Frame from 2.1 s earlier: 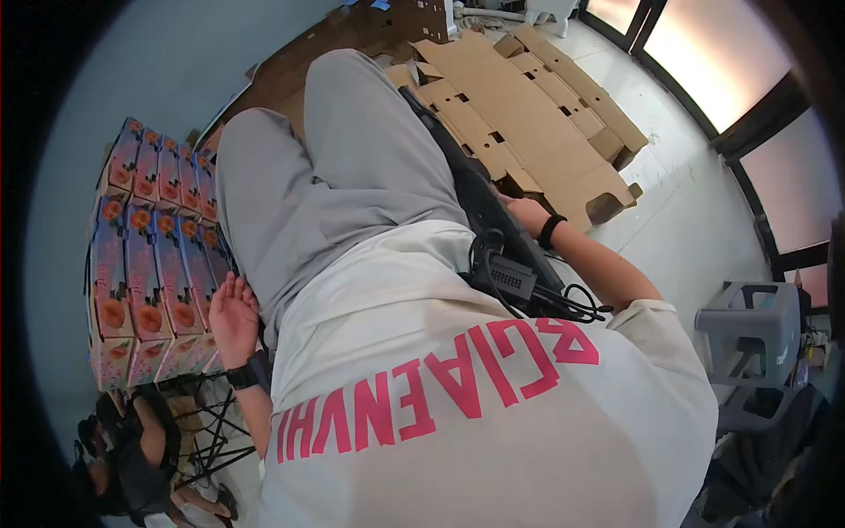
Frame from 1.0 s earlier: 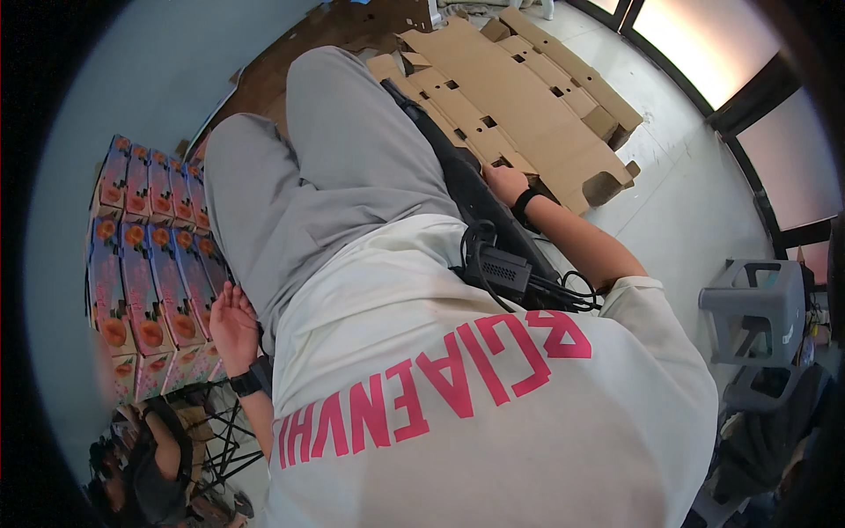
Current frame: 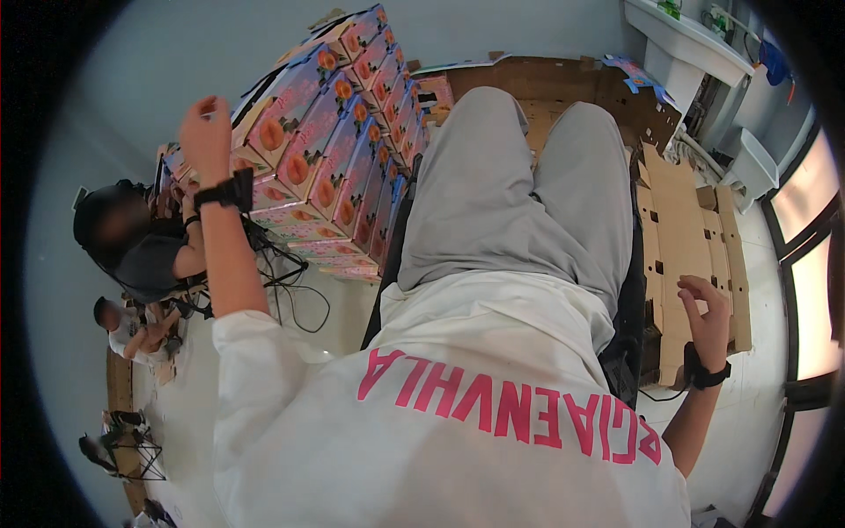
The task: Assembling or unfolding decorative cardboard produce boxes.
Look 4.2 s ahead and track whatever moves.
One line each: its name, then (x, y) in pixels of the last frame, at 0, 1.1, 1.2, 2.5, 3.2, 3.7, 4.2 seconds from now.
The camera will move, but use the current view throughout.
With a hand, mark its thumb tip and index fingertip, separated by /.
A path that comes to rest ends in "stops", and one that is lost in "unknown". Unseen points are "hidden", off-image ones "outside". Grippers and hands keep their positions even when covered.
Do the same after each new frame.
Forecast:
colorful peach-print cardboard box: (280, 116) (552, 239) (548, 239) (529, 240) (523, 237) (529, 238) (516, 213)
left hand: (223, 99)/(208, 100) (398, 333)/(428, 248) (400, 334)/(434, 254) (414, 270)/(431, 225) (407, 245)/(420, 201) (411, 297)/(417, 215) (361, 194)/(349, 168)
right hand: (686, 294)/(685, 281) (731, 299)/(697, 266) (727, 299)/(695, 270) (633, 295)/(634, 248) (637, 290)/(636, 248) (654, 305)/(642, 255) (670, 186)/(643, 185)

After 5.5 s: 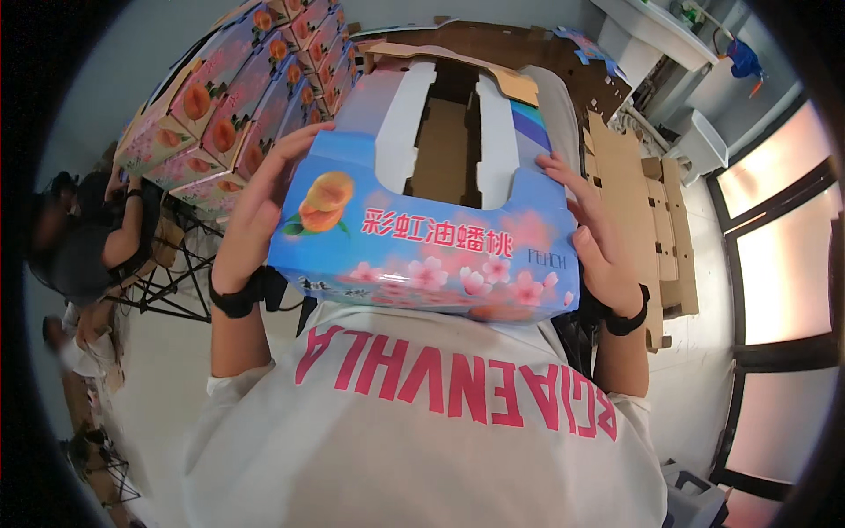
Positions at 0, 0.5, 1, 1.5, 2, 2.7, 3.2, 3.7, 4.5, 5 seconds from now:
colorful peach-print cardboard box: (436, 178) (448, 178) (450, 176) (453, 176) (425, 184) (446, 174) (469, 207) (479, 207) (492, 206) (494, 200)
left hand: (289, 197)/(326, 131) (280, 304)/(324, 137) (281, 302)/(325, 134) (302, 324)/(328, 138) (215, 174)/(269, 142) (302, 194)/(307, 164) (294, 211)/(319, 188) (239, 180)/(296, 126) (288, 265)/(304, 141) (304, 226)/(302, 156)
right hand: (568, 238)/(551, 173) (566, 263)/(557, 175) (564, 271)/(566, 176) (581, 249)/(590, 151) (544, 308)/(527, 223) (623, 159)/(618, 136) (649, 237)/(651, 205) (586, 286)/(618, 239) (636, 257)/(657, 194) (635, 250)/(640, 190)

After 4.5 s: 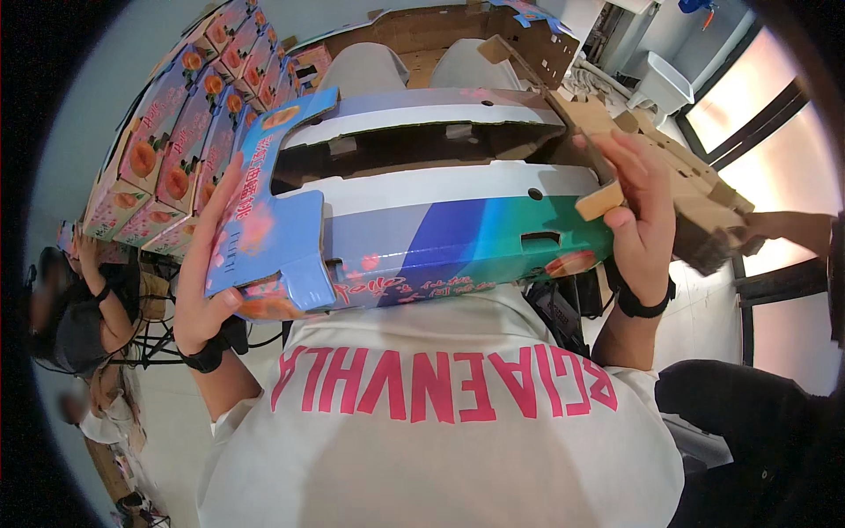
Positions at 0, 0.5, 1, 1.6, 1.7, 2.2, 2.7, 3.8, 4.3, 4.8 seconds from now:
colorful peach-print cardboard box: (416, 195) (426, 186) (406, 168) (419, 114) (421, 116) (431, 139) (432, 135) (590, 185) (588, 195) (591, 196)
left hand: (236, 301)/(236, 175) (252, 257)/(239, 189) (202, 201)/(206, 231) (234, 189)/(252, 189) (240, 195)/(257, 189) (251, 202)/(263, 185) (225, 212)/(251, 178) (256, 188)/(281, 174) stops
right hand: (595, 213)/(607, 139) (599, 205)/(589, 140) (625, 172)/(636, 126) (645, 187)/(633, 177) (632, 192)/(619, 184) (608, 179)/(634, 160) (607, 161)/(602, 161) (618, 265)/(616, 266) (598, 287)/(610, 294) (548, 264)/(545, 255)

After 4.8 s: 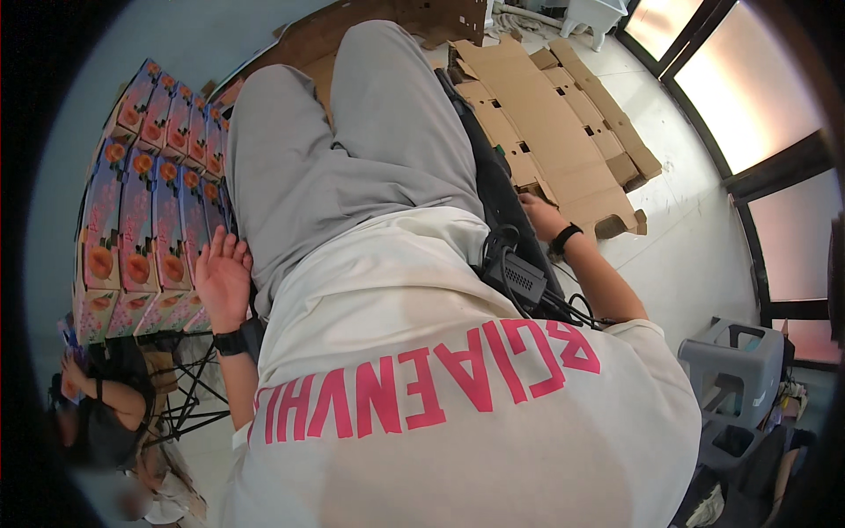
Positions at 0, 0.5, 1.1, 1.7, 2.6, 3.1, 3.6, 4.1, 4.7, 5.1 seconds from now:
colorful peach-print cardboard box: (541, 136) (544, 136) (542, 133) (549, 133) (434, 64) stops
colorful peach-print cardboard box: (102, 235) (102, 235) (102, 235) (102, 235) (104, 232) (99, 231) (300, 165) (347, 183) (328, 192) (331, 183)
left hand: (203, 247)/(221, 227) (206, 247)/(222, 227) (205, 248)/(220, 230) (206, 246)/(222, 229) (87, 246)/(83, 267) (93, 283)/(81, 275) (213, 368)/(177, 270) (231, 335)/(222, 249) (244, 311)/(216, 246) (249, 298)/(221, 239)
right hand: (518, 218)/(513, 209) (509, 214)/(511, 202) (517, 209)/(519, 202) (536, 213)/(537, 206) (534, 189)/(531, 186) (536, 171)/(534, 170) (540, 141)/(533, 135) (564, 147)/(532, 118) (486, 196)/(445, 110) (449, 205)/(417, 141)

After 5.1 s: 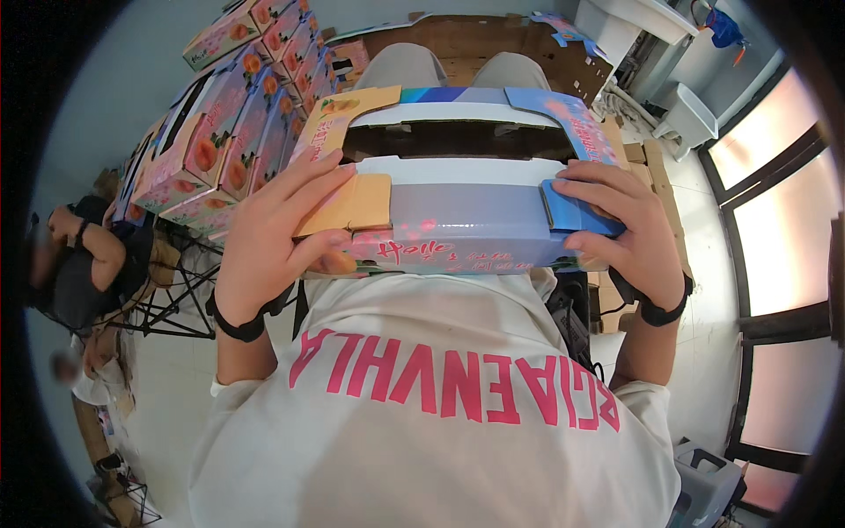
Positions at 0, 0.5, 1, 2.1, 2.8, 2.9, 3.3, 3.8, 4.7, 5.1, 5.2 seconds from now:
colorful peach-print cardboard box: (458, 180) (458, 179) (458, 178) (455, 180) (457, 178) (456, 177) (451, 168) (457, 139) (406, 145) (392, 141) (406, 139)
left hand: (342, 239)/(344, 171) (339, 228)/(345, 164) (346, 230)/(346, 163) (358, 226)/(348, 161) (350, 221)/(337, 153) (350, 231)/(334, 155) (292, 224)/(285, 137) (383, 238)/(376, 166) (288, 262)/(294, 185) (258, 192)/(278, 157) (254, 164)/(272, 147)
right hand: (564, 248)/(563, 187) (564, 236)/(568, 186) (566, 237)/(571, 186) (563, 238)/(566, 186) (576, 224)/(577, 175) (578, 228)/(578, 181) (636, 139)/(602, 119) (612, 137)/(593, 140) (541, 168)/(537, 130) (529, 265)/(503, 182) (546, 292)/(513, 218)

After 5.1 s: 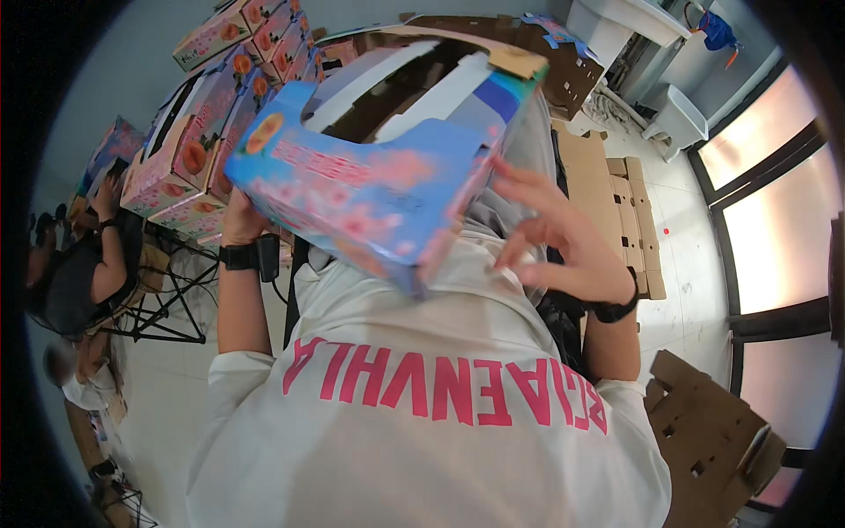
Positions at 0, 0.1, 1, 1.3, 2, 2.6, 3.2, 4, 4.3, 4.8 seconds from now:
colorful peach-print cardboard box: (383, 145) (395, 142) (439, 152) (432, 154) (438, 156) (445, 118) (451, 112) (459, 136) (448, 136) (447, 136)
left hand: (247, 197)/(267, 160) (242, 167)/(261, 150) (361, 222)/(361, 156) (362, 223)/(356, 154) (291, 176)/(273, 127) (247, 149)/(242, 142) (276, 161)/(289, 155) (286, 171)/(302, 169) (278, 176)/(294, 171) (277, 183)/(292, 173)
right hand: (521, 272)/(495, 188) (538, 298)/(505, 225) (541, 229)/(567, 171) (508, 221)/(517, 172) (620, 186)/(641, 146) (659, 185)/(656, 178) (650, 204)/(641, 190) (662, 199)/(648, 192) (624, 213)/(626, 211) (602, 190)/(607, 168)

